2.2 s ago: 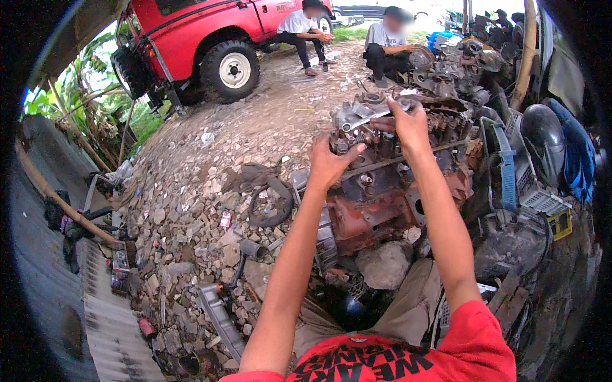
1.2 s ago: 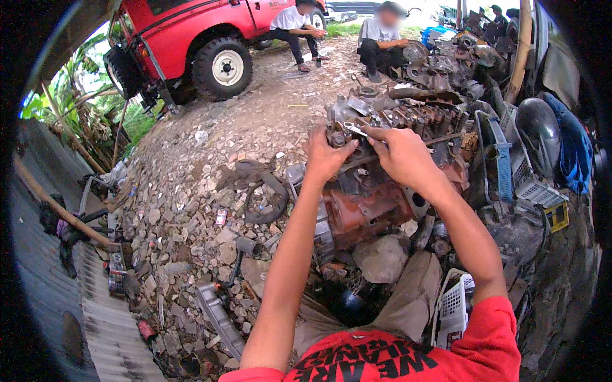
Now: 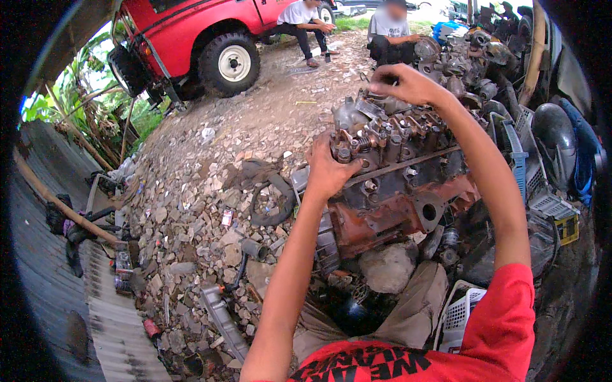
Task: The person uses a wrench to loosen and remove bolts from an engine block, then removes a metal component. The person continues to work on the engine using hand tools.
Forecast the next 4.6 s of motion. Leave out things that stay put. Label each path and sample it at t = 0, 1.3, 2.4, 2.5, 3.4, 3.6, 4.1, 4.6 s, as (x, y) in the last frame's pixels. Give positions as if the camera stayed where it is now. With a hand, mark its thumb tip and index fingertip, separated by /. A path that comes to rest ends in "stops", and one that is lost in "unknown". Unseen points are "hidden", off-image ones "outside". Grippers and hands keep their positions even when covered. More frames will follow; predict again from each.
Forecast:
silver combination wrench: (364, 96) (385, 52) (370, 137) (373, 135) (364, 129) stops
right hand: (372, 89)/(376, 84) (365, 55)/(371, 57) (364, 147)/(367, 134) (362, 147)/(369, 134) (352, 143)/(362, 133) (355, 140)/(361, 128) (354, 147)/(356, 128) (353, 143)/(361, 130)

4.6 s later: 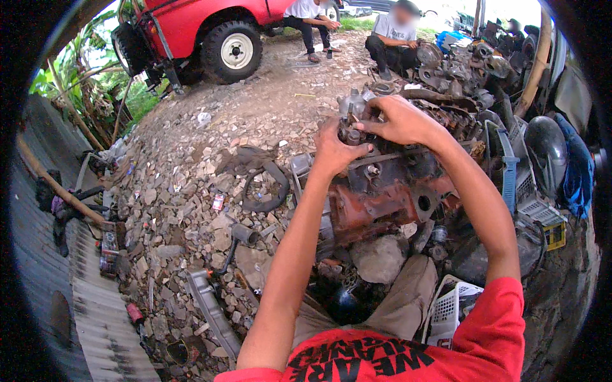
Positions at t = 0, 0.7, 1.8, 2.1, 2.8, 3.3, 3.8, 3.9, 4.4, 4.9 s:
silver combination wrench: (377, 116) hidden hidden (390, 109) (398, 220) (378, 192) (370, 126) (364, 125) (359, 122) hidden
left hand: (371, 148)/(351, 122) (368, 148)/(348, 123) (365, 148)/(347, 122) (367, 148)/(350, 123) (373, 193)/(354, 169) (375, 210)/(372, 203) (367, 141)/(357, 122) (364, 139)/(351, 122) (358, 140)/(354, 123) (359, 142)/(352, 125)
right hand: (363, 129)/(370, 119) (361, 127)/(374, 117) (358, 127)/(373, 121) (370, 112)/(385, 114) (416, 155)/(415, 174) (379, 190)/(373, 188) (374, 137)/(375, 131) (371, 132)/(373, 133) (360, 127)/(368, 132) (358, 146)/(360, 142)

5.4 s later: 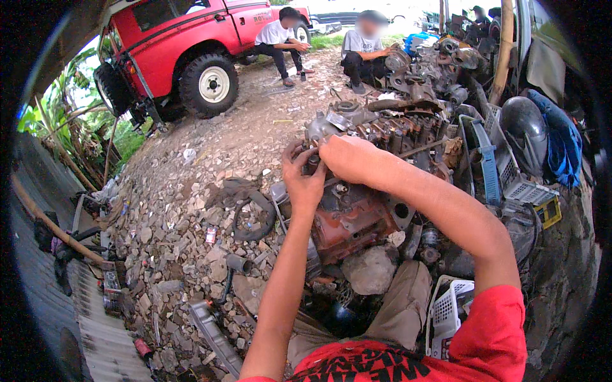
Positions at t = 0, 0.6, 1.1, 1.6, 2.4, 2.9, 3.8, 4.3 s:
silver combination wrench: hidden (334, 115) (331, 129) (328, 143) (319, 147) (321, 146) (345, 134) (375, 209)
right hand: (334, 164)/(334, 161) (340, 143)/(318, 141) (326, 129)/(318, 114) (317, 149)/(331, 143) (316, 154)/(320, 142) (320, 152)/(321, 137) (345, 130)/(349, 133) (366, 205)/(360, 213)

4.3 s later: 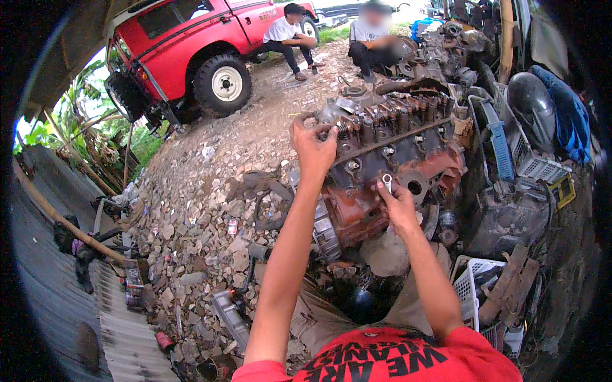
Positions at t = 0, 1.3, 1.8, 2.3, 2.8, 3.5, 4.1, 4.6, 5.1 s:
silver combination wrench: (388, 186) (352, 143) (353, 137) (365, 155) (358, 121) (349, 119) stops
left hand: (335, 131)/(328, 126) (326, 161)/(310, 145) (335, 165)/(330, 152) (341, 153)/(337, 147) (341, 147)/(338, 146) (340, 148)/(338, 149) stops
right hand: (379, 183)/(374, 191) (337, 145)/(339, 146) (338, 138)/(340, 144) (349, 127)/(347, 138) (341, 125)/(350, 121) (337, 130)/(341, 122) (340, 132)/(340, 120) (338, 137)/(336, 122) (337, 141)/(341, 122)

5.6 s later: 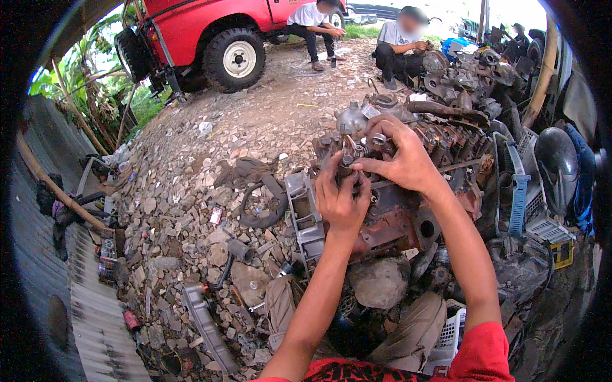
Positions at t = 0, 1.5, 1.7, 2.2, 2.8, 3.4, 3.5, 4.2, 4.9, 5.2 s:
silver combination wrench: (381, 141) (377, 140) (376, 139) (381, 138) (363, 146) (365, 139) (369, 141) (373, 148) stops
right hand: (358, 165)/(367, 138) (360, 152)/(362, 139) (358, 152)/(367, 141) (385, 154)/(381, 137) (389, 159)/(367, 140) (380, 169)/(379, 156) (391, 158)/(381, 140) (403, 154)/(378, 143) (396, 155)/(377, 140) (399, 153)/(380, 136)

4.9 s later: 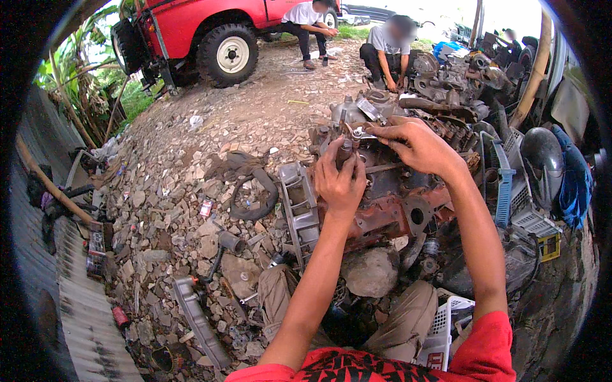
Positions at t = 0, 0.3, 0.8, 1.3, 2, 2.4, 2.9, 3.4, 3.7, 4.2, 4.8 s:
silver combination wrench: (369, 135) (371, 132) (369, 132) (367, 140) (368, 135) (368, 135) (367, 135) (369, 135) (362, 140) (374, 148) (364, 164)
left hand: (356, 157)/(355, 156) (355, 158)/(354, 157) (356, 157)/(354, 157) (355, 157)/(353, 156) (356, 156)/(354, 157) (355, 156)/(354, 155) (356, 156)/(353, 156) (357, 158)/(353, 156) (355, 165)/(352, 156) (332, 148)/(322, 135) (316, 131)/(343, 147)
right hand: (390, 143)/(372, 128) (392, 140)/(375, 125) (388, 138)/(372, 126) (387, 150)/(374, 138) (384, 140)/(374, 130) (384, 141)/(375, 130) (385, 142)/(371, 129) (383, 143)/(374, 134) (370, 163)/(371, 149) (385, 159)/(383, 159) (375, 168)/(373, 166)

